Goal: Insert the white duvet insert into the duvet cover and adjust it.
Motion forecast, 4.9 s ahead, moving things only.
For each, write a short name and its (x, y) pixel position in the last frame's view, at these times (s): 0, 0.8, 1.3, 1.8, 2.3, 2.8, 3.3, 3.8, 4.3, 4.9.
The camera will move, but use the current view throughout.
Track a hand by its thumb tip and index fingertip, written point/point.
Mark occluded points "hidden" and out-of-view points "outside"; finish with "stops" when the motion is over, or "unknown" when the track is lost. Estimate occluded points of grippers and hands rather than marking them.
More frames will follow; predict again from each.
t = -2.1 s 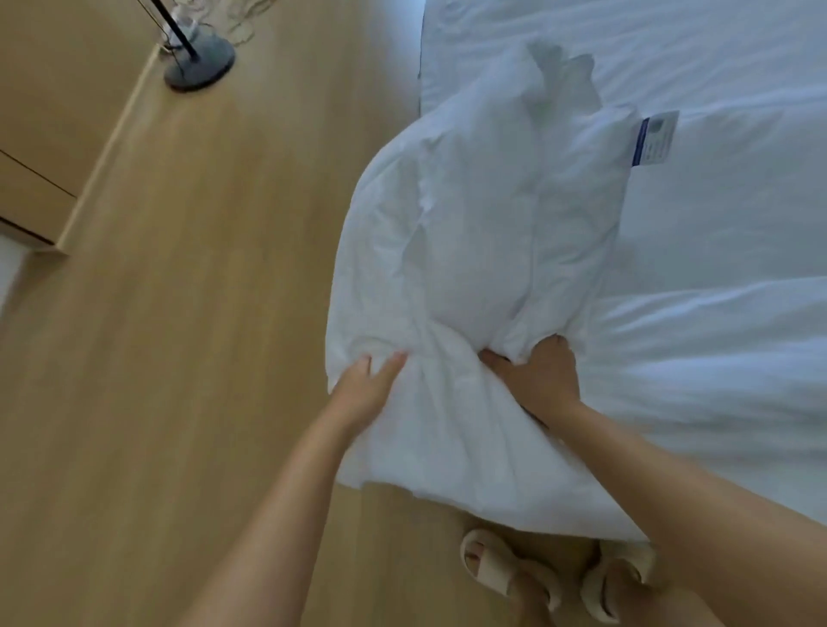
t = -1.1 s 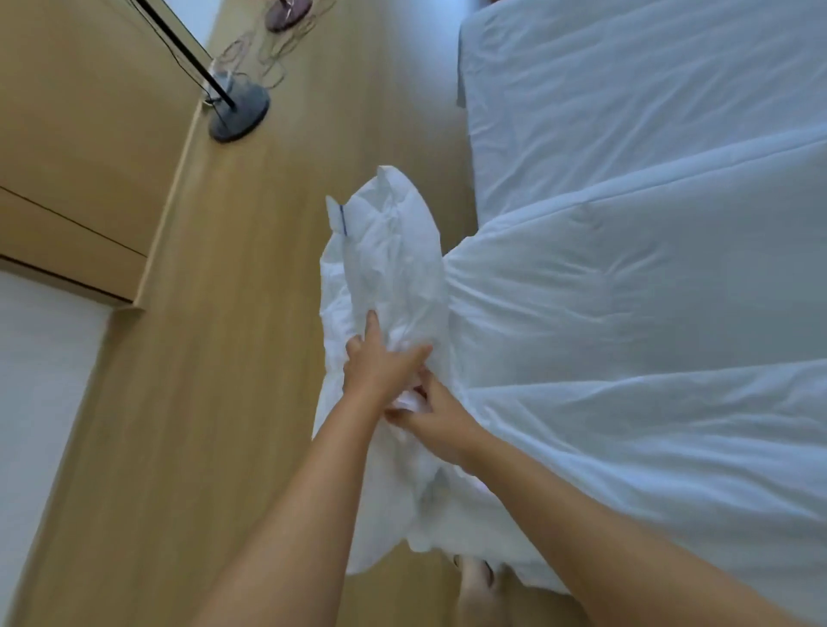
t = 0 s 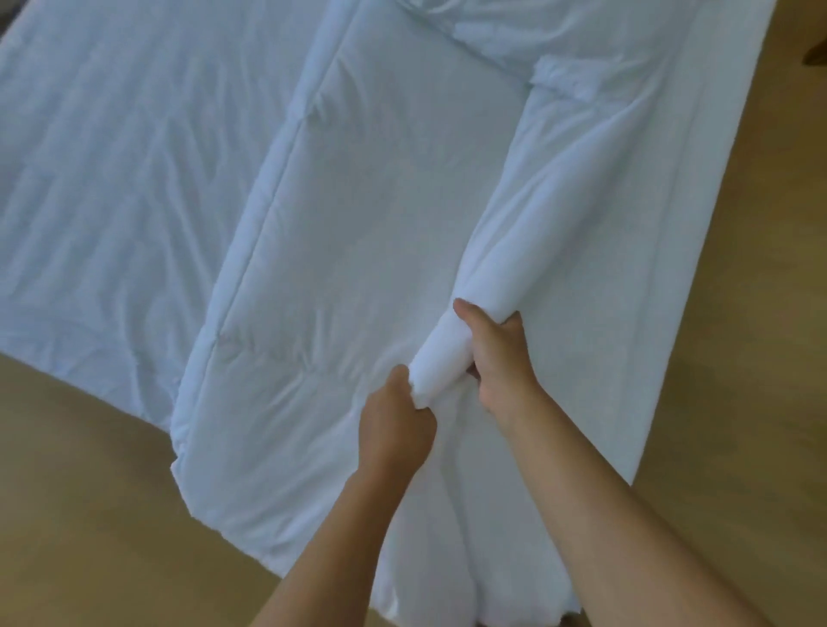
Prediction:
white quilted duvet insert: (426, 271) (29, 157) (97, 182) (203, 120) outside outside outside (190, 51) (223, 134) (333, 225)
left hand: (404, 406)/(414, 397) outside outside (136, 127)/(135, 70) outside outside outside (182, 140)/(203, 124) (328, 259)/(355, 245) (480, 386)/(412, 356)
right hand: (454, 305)/(474, 297) outside (60, 171)/(107, 190) (150, 64)/(187, 83) outside outside outside (255, 179)/(289, 132) (375, 251)/(366, 235) (536, 370)/(528, 354)

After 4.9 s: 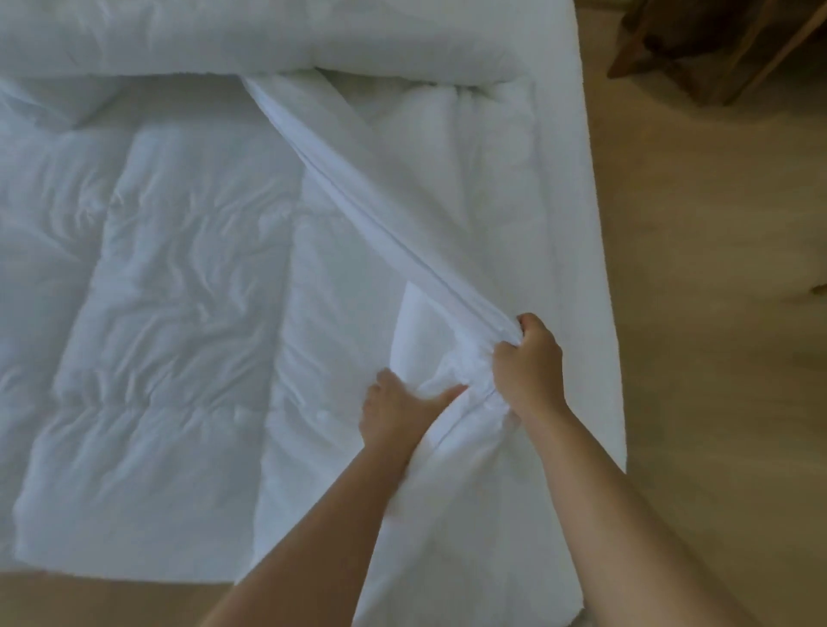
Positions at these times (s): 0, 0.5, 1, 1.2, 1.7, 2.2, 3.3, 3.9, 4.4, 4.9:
white quilted duvet insert: (284, 271) (475, 344) (503, 266) (516, 222) (503, 140) (374, 143) outside outside outside outside
left hand: (469, 384)/(392, 382) (662, 386)/(634, 415) (690, 239)/(697, 251) (653, 119)/(620, 157) (585, 91)/(565, 120) (388, 119)/(381, 171) outside outside outside outside
right hand: (513, 352)/(501, 339) (741, 352)/(717, 338) (773, 193)/(764, 183) (711, 187)/(704, 174) (604, 53)/(572, 66) (436, 72)/(375, 31) outside outside outside outside

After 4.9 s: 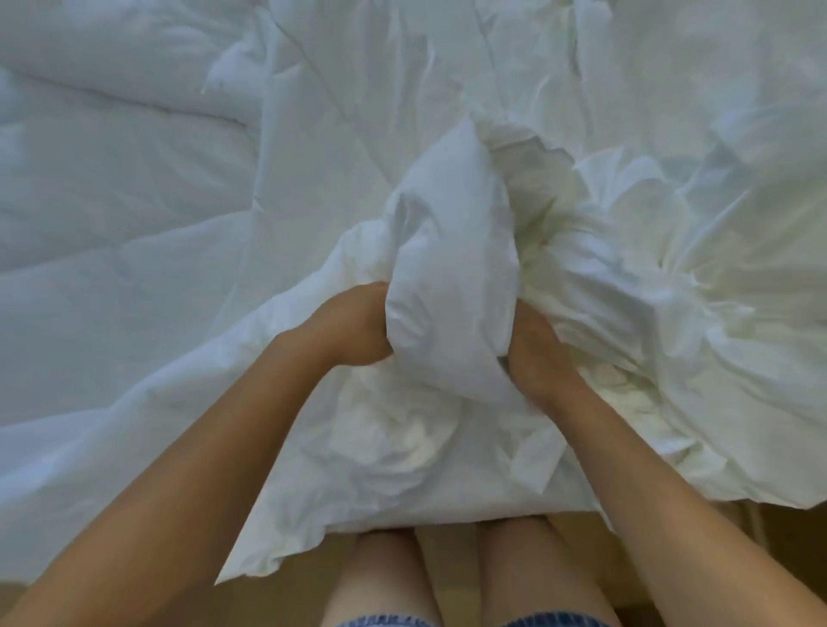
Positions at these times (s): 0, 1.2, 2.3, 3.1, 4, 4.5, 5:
white quilted duvet insert: (258, 246) (277, 173) (372, 110) (343, 129) (285, 254) (284, 236) (348, 266)
left hand: (405, 332)/(412, 310) (283, 87)/(259, 97) (347, 39)/(327, 27) (359, 44)/(333, 16) (563, 435)/(548, 318) (420, 291)/(430, 286) (483, 365)/(527, 352)
right hand: (482, 313)/(463, 306) (295, 106)/(302, 60) (397, 23)/outside (390, 102)/(400, 65) (555, 382)/(605, 342) (460, 384)/(483, 317) (585, 414)/(624, 385)

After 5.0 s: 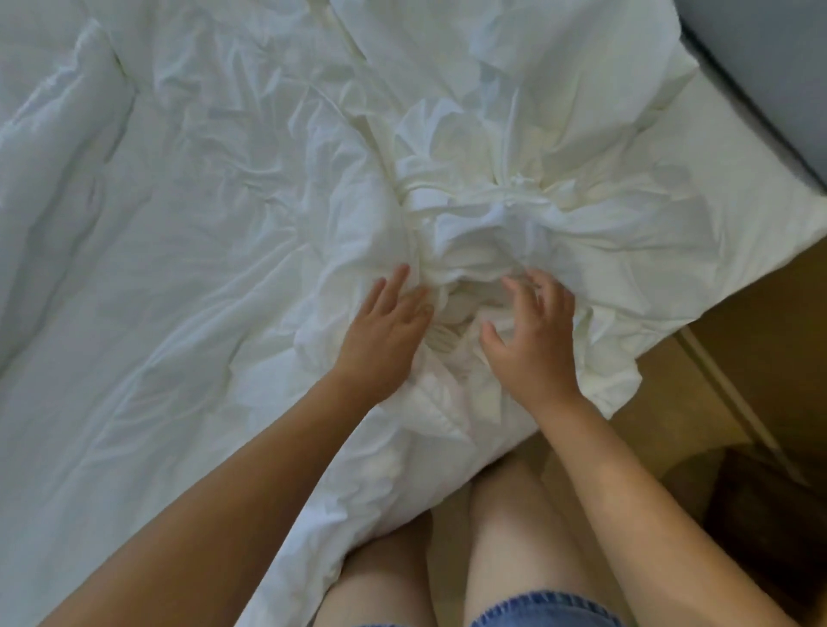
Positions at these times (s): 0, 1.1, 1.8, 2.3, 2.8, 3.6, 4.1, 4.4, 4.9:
white duvet cover: (530, 181) (586, 152) (600, 120) outside outside (780, 17) (718, 40) (729, 16) (685, 13)
left hand: (389, 332)/(422, 303) (546, 223)/(537, 217) (601, 179)/(584, 179) (762, 150)/(716, 129) outside/(744, 136) (822, 212)/(826, 174) (755, 231)/(696, 199) (785, 246)/(714, 210) (744, 191)/(680, 191)
right hand: (490, 328)/(506, 287) (595, 183)/(589, 170) (630, 176)/(625, 173) (824, 80)/outside (751, 156)/(764, 189) (730, 218)/(729, 185) (741, 222)/(753, 246) (744, 143)/(764, 170) (709, 189)/(679, 188)

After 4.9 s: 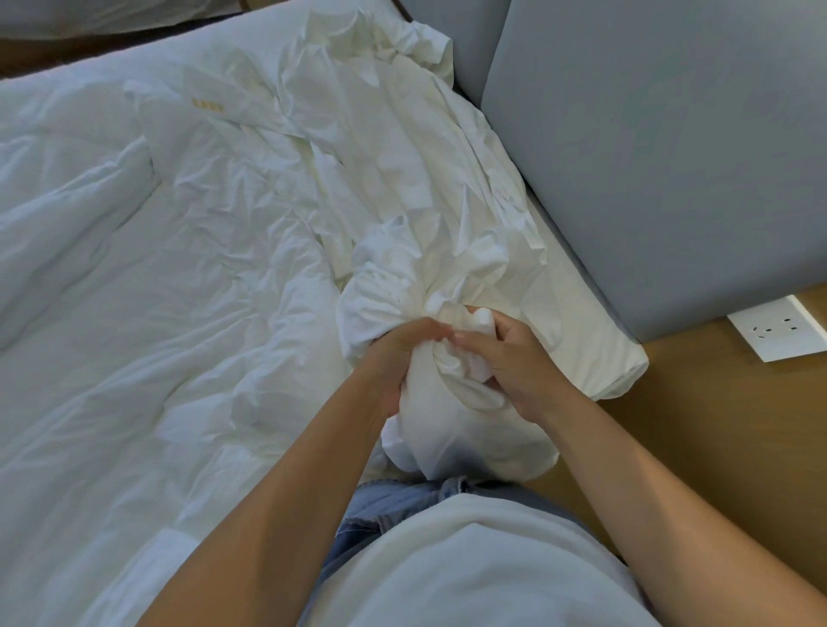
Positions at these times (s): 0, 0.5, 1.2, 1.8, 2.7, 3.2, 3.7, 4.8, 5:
white duvet cover: (433, 252) (431, 256) (431, 256) (411, 264) (424, 261) (431, 263) (438, 249) (505, 247) (502, 251)
left hand: (457, 337)/(454, 330) (449, 363)/(459, 348) (439, 349)/(442, 328) (465, 323)/(455, 337) (534, 294)/(477, 306) (468, 365)/(479, 388) (440, 306)/(456, 315) (555, 341)/(550, 337) (510, 321)/(517, 325)
right hand: (447, 332)/(445, 328) (441, 374)/(430, 303) (477, 336)/(462, 342) (398, 391)/(420, 344) (467, 369)/(461, 357) (489, 337)/(494, 333) (495, 329)/(490, 314) (576, 311)/(558, 312) (573, 332)/(563, 330)

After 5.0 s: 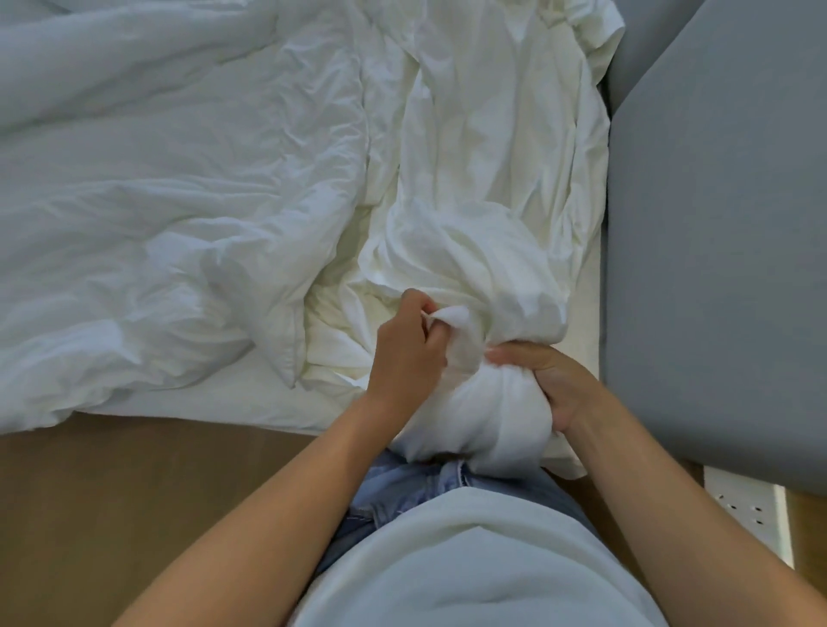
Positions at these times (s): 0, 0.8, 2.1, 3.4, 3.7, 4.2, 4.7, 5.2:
white quilted duvet insert: (162, 200) (162, 200) (162, 200) (162, 200) (162, 200) (135, 269) (83, 264) (87, 226)
white duvet cover: (465, 239) (457, 219) (441, 210) (441, 230) (419, 227) (360, 261) (359, 238) (392, 208)
left hand: (440, 314)/(438, 320) (433, 298)/(429, 306) (423, 306)/(408, 298) (411, 293)/(417, 309) (377, 301)/(385, 318) (268, 340)/(286, 365) (283, 298)/(289, 299) (326, 277)/(316, 296)
right hand: (482, 359)/(475, 351) (469, 332)/(464, 304) (467, 290)/(452, 282) (472, 317)/(456, 309) (406, 313)/(405, 307) (352, 339)/(356, 329) (337, 338)/(345, 326) (363, 318)/(368, 307)

